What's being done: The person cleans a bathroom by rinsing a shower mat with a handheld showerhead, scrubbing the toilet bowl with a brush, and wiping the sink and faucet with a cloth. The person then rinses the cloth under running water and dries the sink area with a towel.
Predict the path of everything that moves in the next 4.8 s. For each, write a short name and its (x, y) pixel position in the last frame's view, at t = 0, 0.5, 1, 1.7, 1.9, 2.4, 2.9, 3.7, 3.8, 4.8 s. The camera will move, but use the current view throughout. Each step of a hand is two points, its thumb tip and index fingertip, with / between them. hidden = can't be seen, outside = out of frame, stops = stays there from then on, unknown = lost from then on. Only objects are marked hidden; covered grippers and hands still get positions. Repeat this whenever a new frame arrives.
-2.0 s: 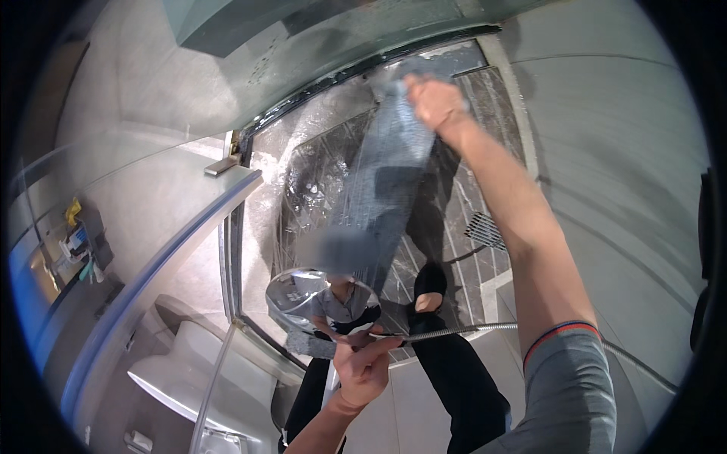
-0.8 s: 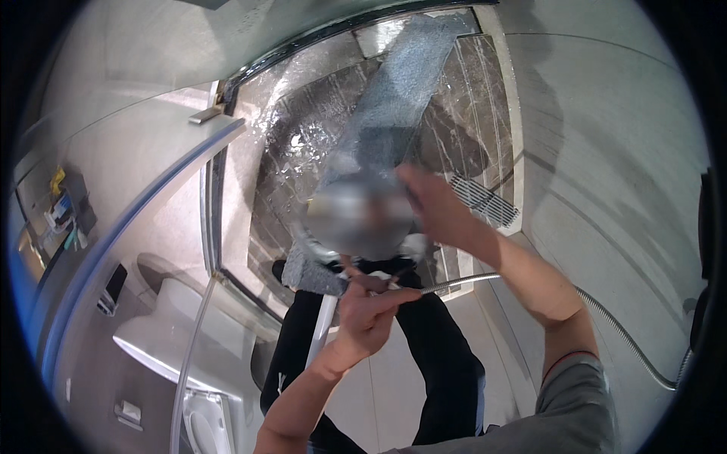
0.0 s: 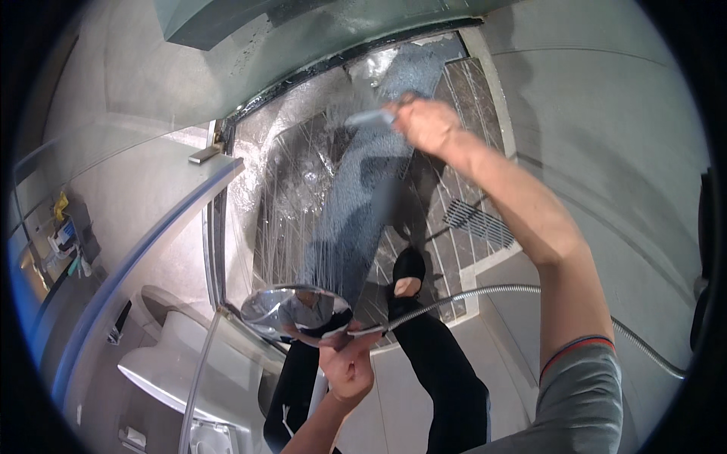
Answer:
flat mop with gray pad: (369, 182) (370, 175) (372, 168) (376, 172) (366, 173) (369, 170) (375, 176) (367, 171) (377, 156) (276, 257)
chrome handheld showerhead: (296, 314) (312, 313) (328, 318) (333, 307) (339, 305) (344, 300) (335, 251) (319, 241) (356, 187) (537, 113)
small gray scrub brush: (370, 117) (410, 62) (451, 54) (430, 62) (429, 62) (474, 67) (444, 125) (384, 255) (412, 222) (537, 193)
left hand: (361, 344)/(375, 336) (371, 343)/(385, 338) (374, 343)/(389, 337) (374, 344)/(391, 335) (374, 344)/(390, 335) (374, 343)/(393, 335) (388, 319)/(405, 307) (304, 305)/(330, 311) (312, 294)/(340, 309) (187, 428)/(179, 428)
right hand: (398, 120)/(401, 115) (438, 67)/(431, 62) (469, 63)/(470, 61) (458, 77)/(454, 70) (450, 81)/(444, 69) (480, 87)/(484, 82) (448, 155)/(462, 143) (411, 278)/(412, 248) (430, 261)/(435, 232) (513, 236)/(538, 227)

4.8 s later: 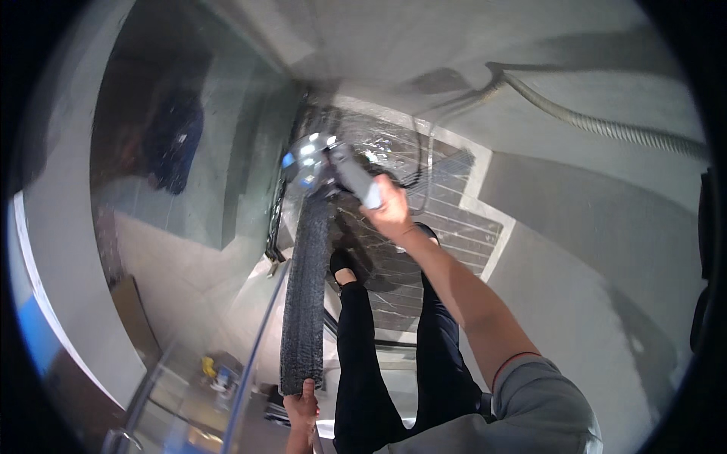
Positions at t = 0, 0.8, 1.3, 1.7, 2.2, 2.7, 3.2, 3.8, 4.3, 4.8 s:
flat mop with gray pad: (307, 284) (279, 286) (272, 276) (292, 285) (280, 321) (260, 337) (241, 354) (241, 374) (237, 372) (247, 367)
chrome handheld showerhead: (315, 162) (473, 193) (521, 272) (531, 315) (459, 377) (396, 365) (356, 341) (357, 327) (366, 333) (440, 361)
small gray scrub brush: (356, 177) (461, 226) (504, 292) (510, 328) (443, 381) (382, 367) (345, 346) (345, 335) (354, 341) (429, 358)
left hand: (308, 381)/(309, 390) (258, 355)/(247, 359) (240, 345)/(225, 348) (251, 346)/(236, 345) (231, 380)/(218, 373) (216, 386)/(208, 382) (214, 403)/(206, 400) (227, 425)/(221, 422) stops
right hand: (367, 202)/(375, 184) (444, 236)/(458, 235) (488, 298)/(502, 298) (493, 333)/(504, 336) (429, 375)/(433, 380) (371, 358)/(372, 362) (333, 336)/(334, 337) (331, 330)/(332, 330) (336, 335)/(339, 333) (422, 338)/(423, 338)

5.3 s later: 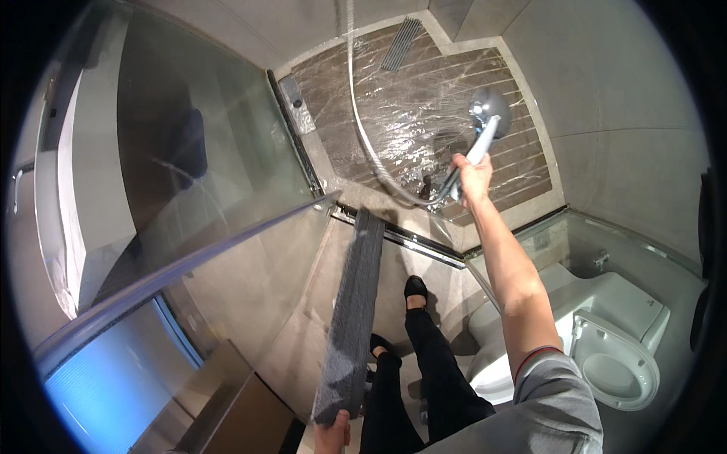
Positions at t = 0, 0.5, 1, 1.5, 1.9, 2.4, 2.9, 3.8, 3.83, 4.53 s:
flat mop with gray pad: (352, 316) (354, 228) (344, 222) (332, 216) (345, 183) (350, 177) (341, 162) (264, 98) (261, 103) (248, 34)
chrome handheld showerhead: (488, 115) (367, 241) (361, 178) (473, 39) (487, 32) (389, 21) (347, 31) hidden hidden hidden
small gray scrub brush: (482, 142) (416, 255) (404, 190) (493, 76) (486, 54) (399, 41) (377, 35) hidden hidden hidden
left hand: (345, 410)/(344, 414) (345, 332)/(349, 342) (322, 322)/(326, 333) (307, 321)/(304, 333) (330, 282)/(332, 311) (345, 256)/(353, 283) (344, 238)/(356, 269) (280, 207)/(301, 230) (278, 205)/(297, 227) (242, 53)/(252, 88)
right hand: (456, 155)/(466, 153) (439, 259)/(428, 243) (431, 201)/(423, 184) (476, 96)/(484, 86) (461, 61)/(471, 61) (389, 55)/(395, 49) (390, 45)/(386, 35) unknown

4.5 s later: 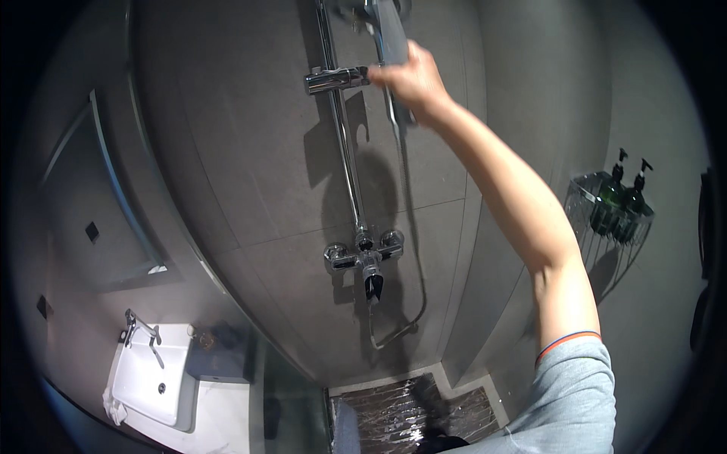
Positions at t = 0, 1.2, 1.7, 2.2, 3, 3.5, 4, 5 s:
flat mop with gray pad: (345, 431) (342, 442) (345, 437) outside outside outside outside outside
small gray scrub brush: (392, 34) (396, 215) outside (346, 419) (417, 390) (347, 415) (339, 426) outside
slotted metal drain grate: (418, 389) (418, 389) (418, 389) (418, 389) (403, 394) (339, 417) stops
left hand: (343, 439)/(344, 452) outside outside outside outside outside outside outside
right hand: (371, 73)/(384, 60) (366, 296)/(367, 274) outside/(362, 447) (352, 419)/(354, 413) (407, 397)/(409, 394) (345, 423)/(345, 420) (344, 433)/(345, 429) outside

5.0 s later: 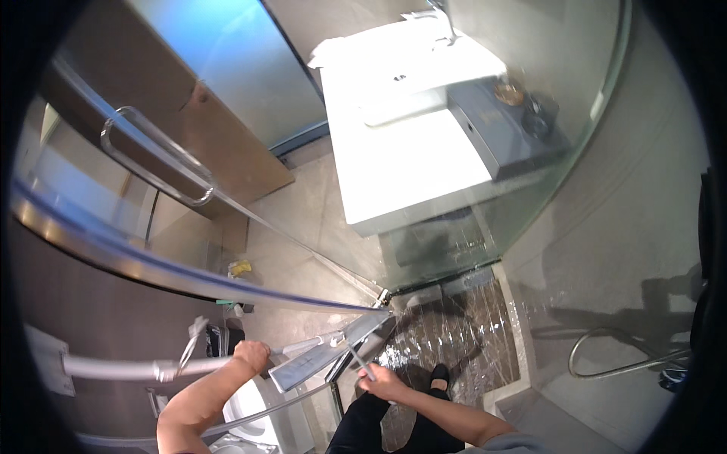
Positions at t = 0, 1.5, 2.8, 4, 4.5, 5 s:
flat mop with gray pad: (329, 351) (197, 230) (147, 267) hidden hidden hidden
white long-handled toilet brush: hidden (249, 268) (249, 268) (255, 269) (234, 247) (227, 243)
left hand: (265, 355)/(265, 355) (144, 265)/(142, 258) (124, 288)/(124, 290) (228, 287)/(232, 288) (249, 280)/(248, 282) (222, 277)/(221, 280)
right hand: (361, 381)/(360, 375) (192, 231)/(190, 239) (205, 244)/(206, 243) (265, 272)/(268, 272) (245, 235)/(245, 234) (236, 228)/(237, 226)

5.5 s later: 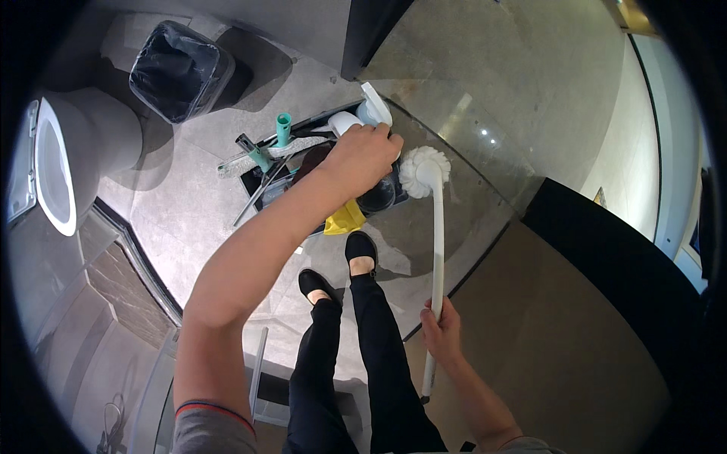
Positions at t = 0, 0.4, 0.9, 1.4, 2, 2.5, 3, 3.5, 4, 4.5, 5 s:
white long-handled toilet brush: (438, 255) (438, 208) (404, 109) (417, 114) (479, 175) (283, 416) hidden (56, 216) (60, 199) (56, 211) (59, 220)
spray bottle of blue cleaner: (373, 110) (373, 110) (366, 111) (371, 118) (397, 158) (236, 379) (63, 333) (62, 254) (38, 270) (39, 285) (41, 291)
white spray bottle: (346, 125) (337, 144) (337, 152) (334, 152) (334, 152) (334, 152) (334, 152) hidden hidden hidden hidden
squeegee with blue blade: (265, 173) (265, 173) (265, 173) (265, 173) (262, 181) (241, 197) (241, 197) hidden hidden hidden hidden
window washer with teal handle: (282, 148) (282, 148) (282, 148) (283, 149) (259, 157) stops
left hand: (382, 162)/(389, 141) (333, 156)/(319, 130) (353, 192)/(335, 162) (232, 172)/(226, 159) (252, 215)/(241, 195) (310, 391)/(265, 349) (67, 319)/(58, 302) (63, 228)/(66, 226) (46, 260)/(47, 256) (48, 276)/(48, 271) (50, 285)/(48, 280)
right hand: (426, 311)/(427, 310) (415, 260)/(420, 258) (378, 112)/(399, 109) (400, 128)/(415, 126) (450, 182)/(468, 171) (287, 409)/(323, 397) (70, 340)/(74, 334) (78, 221)/(83, 203) (79, 203)/(79, 178) (72, 216)/(75, 192) (76, 223)/(73, 199)

